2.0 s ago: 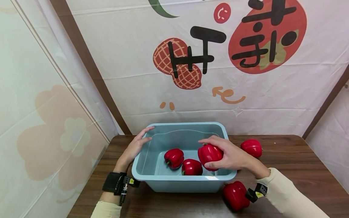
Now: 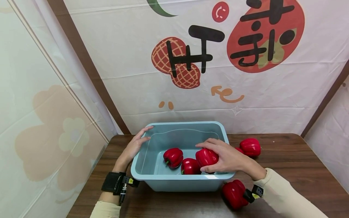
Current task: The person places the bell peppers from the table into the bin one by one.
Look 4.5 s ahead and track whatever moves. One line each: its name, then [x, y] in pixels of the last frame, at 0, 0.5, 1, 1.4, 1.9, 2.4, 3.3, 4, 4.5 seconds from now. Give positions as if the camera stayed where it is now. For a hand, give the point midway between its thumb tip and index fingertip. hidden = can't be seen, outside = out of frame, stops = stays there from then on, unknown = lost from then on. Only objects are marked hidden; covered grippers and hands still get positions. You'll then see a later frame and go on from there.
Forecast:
red bell pepper: [207, 159] [208, 166] [201, 169] stops
right hand: [192, 158] [192, 158] [193, 156] [193, 155] [199, 152] [208, 150] [231, 151] [230, 168] [228, 179]

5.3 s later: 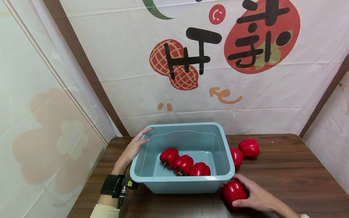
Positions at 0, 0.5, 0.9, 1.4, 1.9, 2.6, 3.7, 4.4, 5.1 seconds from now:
red bell pepper: [234, 194] [233, 193] [234, 194] [234, 193] [235, 191] [236, 188] [239, 184] [242, 179] [246, 174]
right hand: [224, 187] [222, 189] [222, 189] [222, 190] [222, 188] [222, 185] [225, 181] [229, 176] [232, 171]

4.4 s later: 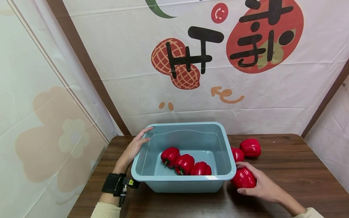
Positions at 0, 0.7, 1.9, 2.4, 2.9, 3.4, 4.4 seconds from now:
red bell pepper: [244, 179] [247, 174] [252, 166] [254, 163] [255, 160] [255, 157] [256, 152]
right hand: [230, 176] [233, 171] [238, 163] [240, 160] [241, 158] [241, 154] [241, 150]

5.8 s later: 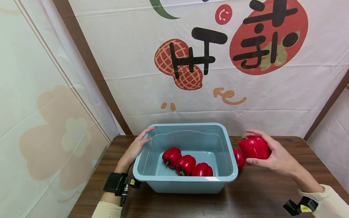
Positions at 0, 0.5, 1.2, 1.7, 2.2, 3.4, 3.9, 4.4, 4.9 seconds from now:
red bell pepper: [254, 148] [252, 145] [244, 144] [240, 144] [235, 145] [226, 149] [224, 151] [222, 152] [220, 154]
right hand: [240, 146] [238, 143] [230, 143] [227, 143] [222, 144] [213, 149] [210, 151] [209, 151] [207, 153]

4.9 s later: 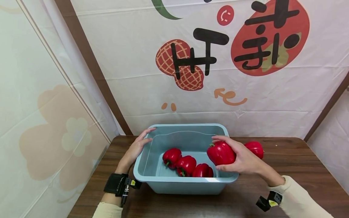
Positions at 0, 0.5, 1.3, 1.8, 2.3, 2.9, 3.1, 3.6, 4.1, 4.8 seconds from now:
red bell pepper: [221, 154] [220, 155] [219, 156] [218, 156] [218, 157] [217, 159] [217, 160] [215, 170] stops

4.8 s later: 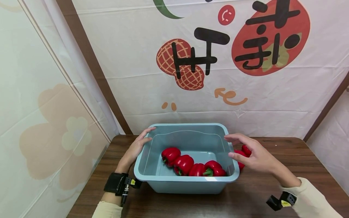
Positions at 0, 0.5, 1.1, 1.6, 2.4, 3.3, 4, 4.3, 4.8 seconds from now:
right hand: [220, 147] [231, 145] [236, 146] [233, 149] [229, 151] [227, 156] [230, 158] [233, 160] [230, 158]

